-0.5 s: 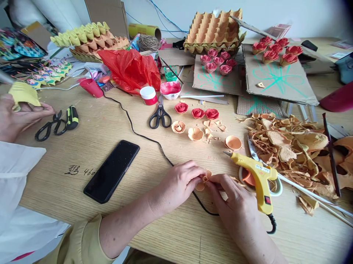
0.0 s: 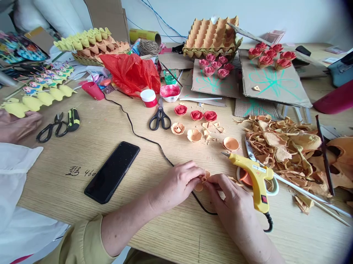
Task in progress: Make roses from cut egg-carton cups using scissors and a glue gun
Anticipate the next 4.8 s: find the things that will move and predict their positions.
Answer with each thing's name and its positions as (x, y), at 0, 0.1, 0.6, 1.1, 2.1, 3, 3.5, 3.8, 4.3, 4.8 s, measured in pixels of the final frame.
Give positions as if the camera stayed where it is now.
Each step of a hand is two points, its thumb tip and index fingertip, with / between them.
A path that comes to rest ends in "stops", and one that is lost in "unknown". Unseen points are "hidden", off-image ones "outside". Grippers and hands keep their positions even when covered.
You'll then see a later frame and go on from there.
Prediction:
left hand: (199, 178)/(208, 178) (200, 178)/(208, 179) (197, 178)/(206, 177) (197, 179)/(207, 176) (197, 177)/(204, 178) (201, 177)/(200, 171) (203, 181)/(207, 181) (201, 182)/(206, 183) (197, 183)/(209, 181) (197, 177)/(207, 179)
right hand: (209, 183)/(209, 188) (209, 183)/(209, 189) (209, 182)/(208, 187) (209, 181)/(207, 188) (219, 180)/(214, 173) (211, 183)/(210, 177) (213, 182)/(211, 171) (212, 183)/(210, 172) (214, 183)/(210, 178) (213, 186)/(210, 182)

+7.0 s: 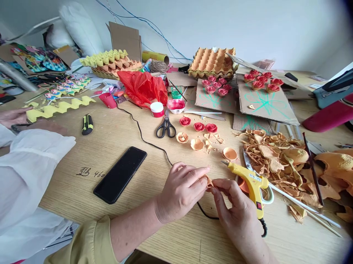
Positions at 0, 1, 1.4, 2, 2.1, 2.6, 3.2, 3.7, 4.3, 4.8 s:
orange egg-carton rose bud: (209, 183) (208, 184) (206, 184) (194, 168) (194, 167) (194, 164) (192, 167) (188, 167) stops
yellow hot glue gun: (253, 181) (253, 181) (253, 181) (248, 179) (249, 178) (270, 176) (241, 185) (228, 190) (224, 190) (224, 190)
left hand: (206, 184)/(209, 183) (207, 187)/(211, 184) (204, 185)/(208, 186) (194, 170)/(199, 166) (194, 169)/(199, 165) (193, 168)/(197, 161) (189, 169)/(196, 164) stops
right hand: (214, 190)/(212, 188) (216, 187)/(211, 182) (219, 187)/(214, 181) (241, 187)/(255, 182) (242, 186)/(255, 183) (261, 189)/(257, 186) (233, 203)/(228, 208) (229, 208)/(218, 192) (224, 210)/(219, 194) (224, 210)/(219, 199)

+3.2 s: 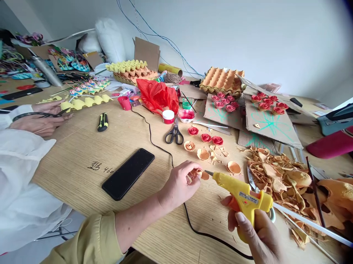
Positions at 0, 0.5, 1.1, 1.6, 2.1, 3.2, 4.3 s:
orange egg-carton rose bud: (198, 175) (194, 175) (194, 175) (194, 174) (197, 171) (203, 188) (207, 201)
yellow hot glue gun: (245, 198) (231, 202) (227, 202) (228, 202) (249, 197) (248, 189) (249, 192)
left hand: (195, 176)/(202, 172) (194, 177)/(202, 174) (195, 178)/(203, 175) (195, 177)/(202, 174) (196, 173)/(201, 170) (199, 189)/(205, 190) (204, 201)/(208, 203)
right hand: (236, 215)/(231, 220) (231, 220)/(221, 203) (226, 222)/(222, 206) (226, 222)/(222, 210) (252, 207)/(239, 208) (245, 197)/(257, 197) (211, 206)/(210, 208)

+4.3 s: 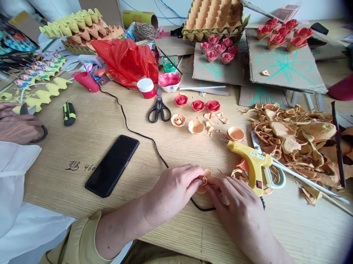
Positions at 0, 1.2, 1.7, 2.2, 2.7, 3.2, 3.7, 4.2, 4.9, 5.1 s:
orange egg-carton rose bud: (204, 180) (206, 182) (205, 181) (205, 182) (207, 181) (208, 177) (193, 157) stops
left hand: (201, 180)/(206, 182) (201, 181)/(206, 188) (200, 182)/(206, 187) (205, 187)/(207, 186) (204, 185)/(209, 186) (205, 183)/(205, 181) (195, 159)/(191, 159) (193, 158)/(190, 158) (196, 161)/(192, 161) (196, 161)/(192, 161)
right hand: (208, 185)/(208, 187) (212, 185)/(211, 192) (211, 186)/(209, 192) (211, 186)/(211, 195) (222, 186)/(217, 185) (216, 194)/(205, 171) (319, 244)/(294, 252) unknown

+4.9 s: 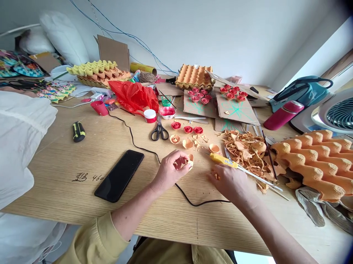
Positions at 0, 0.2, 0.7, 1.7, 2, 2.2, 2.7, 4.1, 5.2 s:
orange egg-carton rose bud: (188, 161) (188, 161) (188, 161) (189, 163) (189, 163) (190, 163) (192, 166) (198, 172) (202, 172)
left hand: (190, 164)/(188, 164) (191, 164)/(188, 164) (190, 164)/(188, 163) (191, 165)/(188, 166) (191, 166)/(189, 166) (191, 166)/(189, 167) (192, 170)/(193, 169) (198, 175)/(199, 176) (205, 185)/(203, 159)
right hand: (210, 173)/(213, 178) (210, 176)/(212, 184) (255, 239)/(259, 254) (252, 135)/(257, 141) (258, 154)/(252, 151) (263, 170)/(256, 163) (214, 173)/(209, 164) (201, 173)/(196, 173) (205, 170)/(199, 169)

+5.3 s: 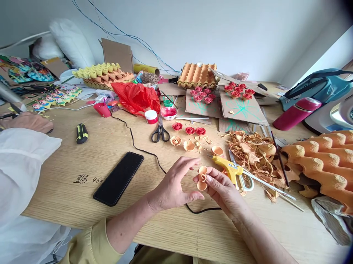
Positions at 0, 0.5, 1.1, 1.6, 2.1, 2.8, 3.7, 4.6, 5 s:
orange egg-carton rose bud: (202, 178) (199, 181) (200, 183) (195, 178) (188, 168) (192, 169) (183, 164) stops
yellow hot glue gun: (230, 167) (230, 167) (230, 167) (230, 167) (227, 168) (234, 158) (223, 168) stops
left hand: (207, 198)/(203, 162) (206, 195)/(201, 177) (206, 194)/(202, 176) (200, 184)/(197, 176) (190, 173)/(191, 164) (193, 173)/(197, 166) (186, 166)/(188, 159) stops
right hand: (206, 176)/(200, 174) (206, 177)/(196, 180) (204, 182)/(199, 181) (213, 175)/(209, 173) (225, 176)/(232, 171) (235, 169)/(231, 165) (231, 173)/(216, 180) (228, 174)/(216, 182) (228, 179)/(219, 184)

